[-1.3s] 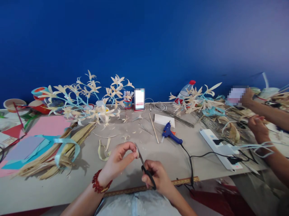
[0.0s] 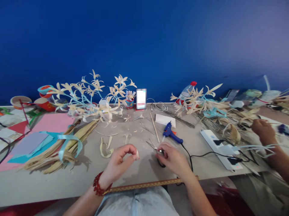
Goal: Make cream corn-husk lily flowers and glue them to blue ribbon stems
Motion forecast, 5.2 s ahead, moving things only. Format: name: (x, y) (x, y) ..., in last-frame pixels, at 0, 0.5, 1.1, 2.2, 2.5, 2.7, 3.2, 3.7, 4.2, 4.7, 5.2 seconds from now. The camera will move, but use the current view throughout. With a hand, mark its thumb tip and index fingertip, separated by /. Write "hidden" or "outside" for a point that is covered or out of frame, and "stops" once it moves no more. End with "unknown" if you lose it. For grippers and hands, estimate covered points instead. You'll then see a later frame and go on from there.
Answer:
black-handled scissors: (158, 152) (160, 154) (155, 172) (155, 176) (156, 174) (155, 173) (158, 167) (156, 155) (156, 160) stops
cream corn-husk petal: (137, 154) (136, 159) (140, 159) (142, 161) (144, 159) (144, 157) (144, 156) (140, 151) (136, 141) (135, 141) (140, 140)
left hand: (137, 154)/(137, 159) (137, 159)/(136, 162) (139, 158)/(137, 159) (142, 159)/(141, 158) (142, 157)/(142, 158) (143, 156)/(142, 157) (141, 154)/(141, 156) (137, 151)/(138, 150) (134, 141)/(133, 140) (135, 140)/(135, 144) (131, 142)/(132, 145)
right hand: (158, 155)/(158, 153) (166, 160)/(166, 157) (160, 187)/(157, 178) (156, 187)/(160, 183) (159, 188)/(161, 182) (158, 186)/(160, 181) (154, 172)/(162, 174) (160, 161)/(159, 157) (137, 141)/(134, 141) (137, 141)/(136, 143) (142, 141)/(141, 142)

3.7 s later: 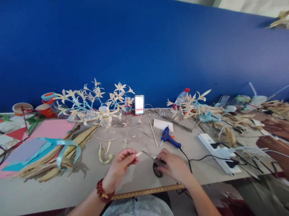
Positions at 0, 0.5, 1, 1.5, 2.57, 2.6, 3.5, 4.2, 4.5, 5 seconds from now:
cream corn-husk petal: (139, 154) (134, 144) (133, 145) (139, 143) (139, 143) (139, 143) (134, 147) stops
left hand: (135, 154)/(136, 153) (132, 144)/(131, 143) (133, 144)/(133, 147) (130, 146)/(130, 149) (127, 144)/(129, 148) (128, 145)/(130, 147) (132, 148)/(133, 151) (131, 148)/(132, 151) stops
right hand: (158, 165)/(158, 161) (135, 145)/(132, 144) (135, 144)/(134, 147) (140, 144)/(139, 145) (141, 144)/(140, 145) (141, 144)/(140, 145) (136, 147)/(134, 148) (139, 143)/(138, 145) (136, 147)/(134, 145) (138, 145)/(136, 143)

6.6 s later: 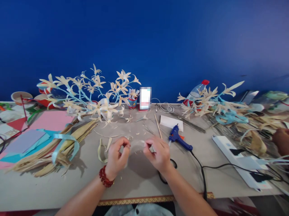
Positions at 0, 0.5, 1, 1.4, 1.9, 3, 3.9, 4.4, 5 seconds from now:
cream corn-husk petal: (138, 142) (138, 145) (132, 138) (138, 144) (148, 136) (149, 134) (141, 140) (140, 142) hidden
small cream corn-husk lily: hidden hidden hidden hidden (129, 139) (135, 132) (136, 134) stops
left hand: (129, 145)/(131, 149) (131, 146)/(133, 149) (128, 142)/(130, 144) (134, 147)/(136, 148) (123, 141)/(124, 143) (138, 139)/(136, 140) (136, 140)/(137, 141) (136, 141)/(136, 142) (134, 141)/(133, 141)
right hand: (145, 144)/(144, 147) (143, 147)/(141, 146) (144, 144)/(143, 141) (138, 146)/(138, 144) (148, 136)/(147, 138) (151, 135)/(150, 138) (142, 141)/(141, 143) (141, 142)/(139, 144) (181, 142)/(182, 132)

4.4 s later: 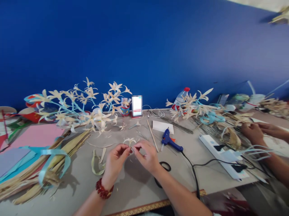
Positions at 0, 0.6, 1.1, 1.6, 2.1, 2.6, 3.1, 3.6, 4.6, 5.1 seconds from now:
blue hot glue gun: (170, 141) (168, 140) (177, 131) (155, 161) (150, 159) stops
right hand: (135, 148)/(134, 150) (172, 145)/(172, 135) (180, 136)/(175, 133) (155, 167)/(153, 159) (151, 164)/(148, 161) (151, 164)/(149, 163) (151, 164)/(150, 162) (152, 164)/(150, 162) stops

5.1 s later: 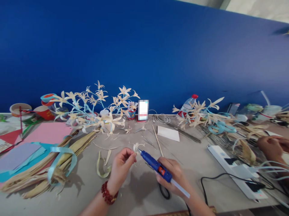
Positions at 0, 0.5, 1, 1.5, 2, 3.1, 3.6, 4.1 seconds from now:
cream corn-husk petal: hidden hidden hidden hidden (140, 157) (142, 150) stops
blue hot glue gun: (157, 167) (156, 168) (163, 158) (177, 148) stops
right hand: (160, 172)/(158, 168) (159, 172)/(158, 170) (165, 163)/(165, 159) (175, 152)/(175, 147) (143, 157)/(141, 159) (144, 151)/(143, 151) stops

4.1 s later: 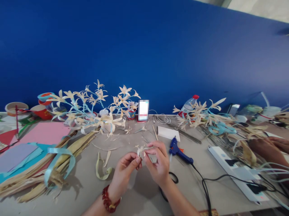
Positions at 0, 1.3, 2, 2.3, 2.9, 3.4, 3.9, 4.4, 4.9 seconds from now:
small cream corn-husk lily: (141, 151) (143, 160) (144, 160) (144, 156) (144, 157) (143, 157) (143, 157) (144, 158) (144, 160)
left hand: (139, 158)/(140, 162) (142, 163)/(142, 169) (141, 163)/(143, 169) (142, 162)/(142, 167) (142, 162)/(143, 167) (141, 161)/(142, 166) (142, 162)/(143, 167) (142, 163)/(144, 168) (143, 164)/(145, 170)
right hand: (146, 153)/(146, 154) (146, 162)/(149, 159) (146, 162)/(147, 160) (147, 161)/(146, 157) (145, 160)/(144, 160) (145, 160)/(144, 158) (143, 160)/(143, 161) (144, 161)/(145, 162) (146, 162)/(146, 162)

